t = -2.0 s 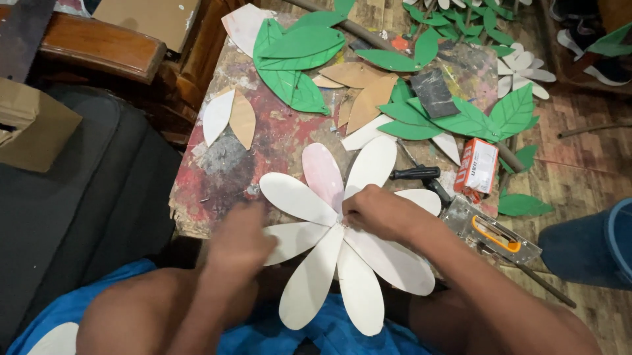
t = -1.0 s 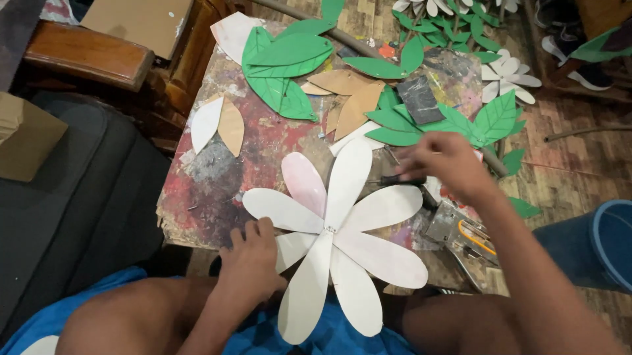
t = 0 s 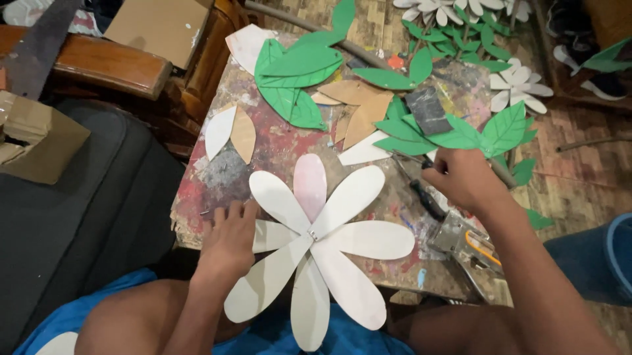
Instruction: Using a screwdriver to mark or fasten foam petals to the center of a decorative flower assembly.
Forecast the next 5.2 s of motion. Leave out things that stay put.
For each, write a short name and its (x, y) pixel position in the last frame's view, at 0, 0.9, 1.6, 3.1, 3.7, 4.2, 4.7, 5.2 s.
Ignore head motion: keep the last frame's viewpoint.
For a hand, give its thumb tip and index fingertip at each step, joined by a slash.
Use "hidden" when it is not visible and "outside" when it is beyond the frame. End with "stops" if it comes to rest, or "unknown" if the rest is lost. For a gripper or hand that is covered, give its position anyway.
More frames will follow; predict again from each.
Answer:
black-handled screwdriver: (431, 164) (416, 157) (330, 221) (267, 195) (312, 210) (313, 216) (351, 186) (369, 186)
left hand: (238, 247)/(252, 223) (268, 222)/(249, 208) (318, 238)/(320, 212) (264, 206)/(264, 196) (310, 239)/(305, 228) (313, 232)/(309, 227) (310, 236)/(306, 216) (303, 224)/(312, 212)
right hand: (429, 175)/(440, 177) (422, 163)/(430, 173) (330, 218)/(346, 226) (317, 232)/(320, 230) (317, 231)/(320, 229) (310, 206)/(310, 205) (366, 159)/(366, 172) (388, 164)/(388, 176)

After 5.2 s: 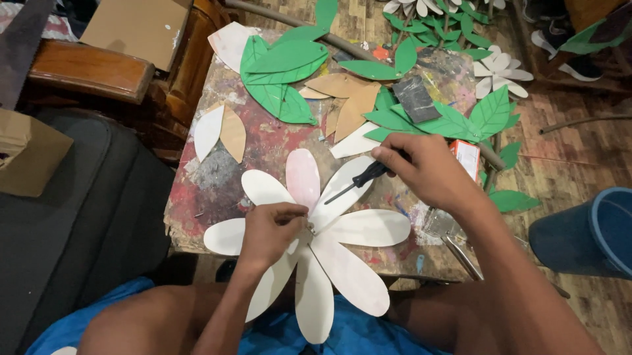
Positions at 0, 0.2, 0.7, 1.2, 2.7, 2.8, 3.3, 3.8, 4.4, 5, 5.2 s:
black-handled screwdriver: (363, 177) (366, 179) (369, 183) (367, 184) (363, 191) (359, 191) (344, 202) (339, 205) (318, 227) stops
left hand: (300, 220)/(308, 208) (303, 221)/(307, 210) (308, 226)/(311, 218) (306, 227)/(310, 220) (306, 231)/(312, 223) (306, 230)/(311, 222) (311, 234)/(312, 227) (312, 233)/(312, 227) (318, 235)/(316, 228) (318, 230)/(314, 233) (319, 229)/(314, 229)
right hand: (381, 154)/(382, 166) (378, 155)/(381, 166) (374, 160)/(377, 168) (371, 161)/(377, 171) (364, 169)/(370, 176) (360, 171)/(366, 177) (344, 187)/(343, 188) (335, 194)/(336, 194) (325, 216)/(329, 215) (345, 232)/(351, 242) (355, 231)/(352, 238)

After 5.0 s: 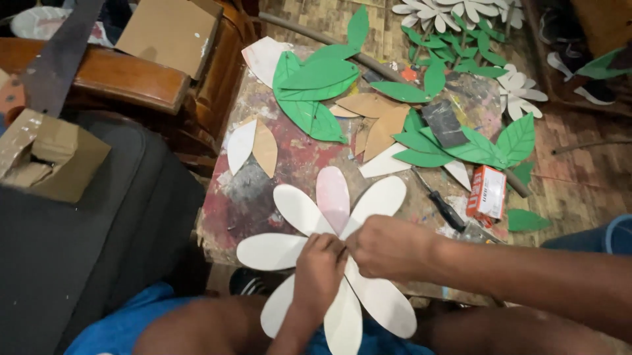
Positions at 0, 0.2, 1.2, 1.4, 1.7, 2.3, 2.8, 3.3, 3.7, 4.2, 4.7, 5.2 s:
black-handled screwdriver: (347, 247) (350, 244) (352, 245) (355, 246) (347, 248) (361, 244) (349, 244) (356, 237) (347, 241) (376, 235) (381, 238) (375, 241)
left hand: (347, 249)/(343, 251) (348, 248)/(343, 247) (346, 247)/(345, 243) (346, 252)/(344, 243) (347, 251)/(345, 247) (348, 247)/(345, 244) (344, 249)/(342, 245) (348, 248)/(345, 241) (347, 248)/(343, 238) (342, 250)/(343, 244) stops
right hand: (377, 254)/(382, 264) (387, 254)/(383, 260) (367, 254)/(373, 262) (364, 249)/(367, 259) (382, 249)/(374, 256) (363, 239)/(365, 246) (356, 242)/(361, 255) (368, 251)/(347, 225) (356, 247)/(366, 237) (380, 230)/(390, 231) (385, 226)/(387, 231) (379, 237)/(383, 241)

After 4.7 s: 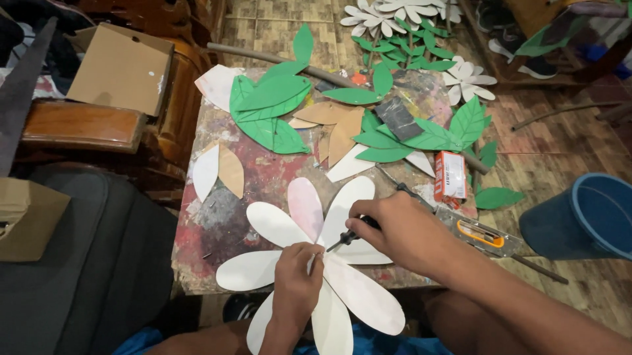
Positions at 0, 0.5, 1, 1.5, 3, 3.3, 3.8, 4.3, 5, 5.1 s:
black-handled screwdriver: (350, 236) (344, 240) (336, 239) (330, 234) (327, 239) (337, 234) (329, 243) (340, 239) (334, 237) (333, 237)
right hand: (351, 224)/(355, 228) (346, 235)/(352, 238) (336, 246)/(352, 231) (352, 238)/(329, 218) (341, 247)/(320, 229) (321, 240)/(361, 232) (344, 244)/(330, 233) (328, 247)/(346, 223) (345, 247)/(337, 222) (361, 240)/(345, 228)

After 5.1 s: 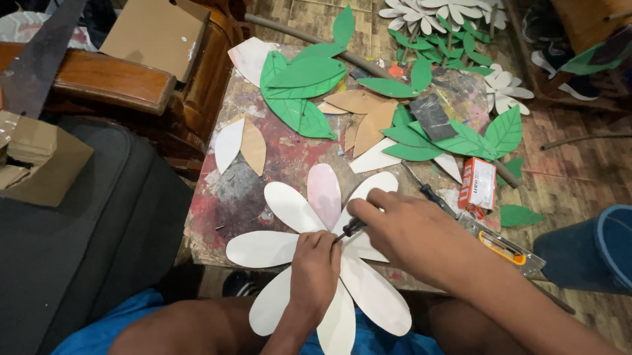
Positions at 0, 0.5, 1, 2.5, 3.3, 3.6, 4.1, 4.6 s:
black-handled screwdriver: (353, 227) (363, 225) (357, 226) (345, 238) stops
right hand: (381, 234)/(367, 219) (351, 228)/(376, 206) (332, 227)/(378, 228) (358, 237)/(361, 250) (359, 248)/(366, 250) (341, 231)/(348, 241) (365, 237)/(355, 243) (363, 233)/(338, 239)

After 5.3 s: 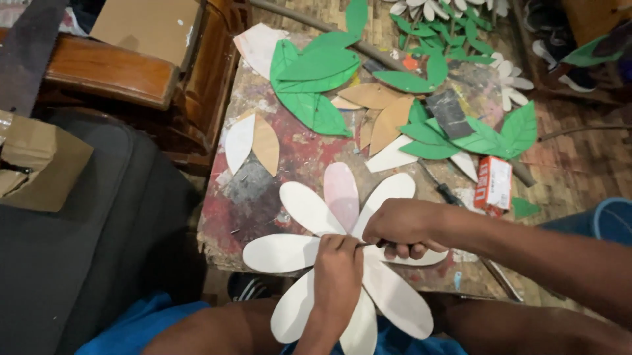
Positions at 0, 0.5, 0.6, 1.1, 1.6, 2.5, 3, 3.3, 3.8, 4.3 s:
black-handled screwdriver: (381, 243) (372, 243) (377, 244) (378, 238) (379, 238) (390, 244) (387, 242) (393, 239) (390, 245) (393, 246)
right hand: (371, 239)/(378, 245) (395, 246)/(385, 251) (378, 248)/(380, 248) (400, 239)/(377, 236) (380, 227)/(407, 227) (399, 254)/(411, 242) (387, 230)/(417, 231) (405, 248)/(420, 236) (420, 256)/(397, 239) (387, 245)/(419, 233)

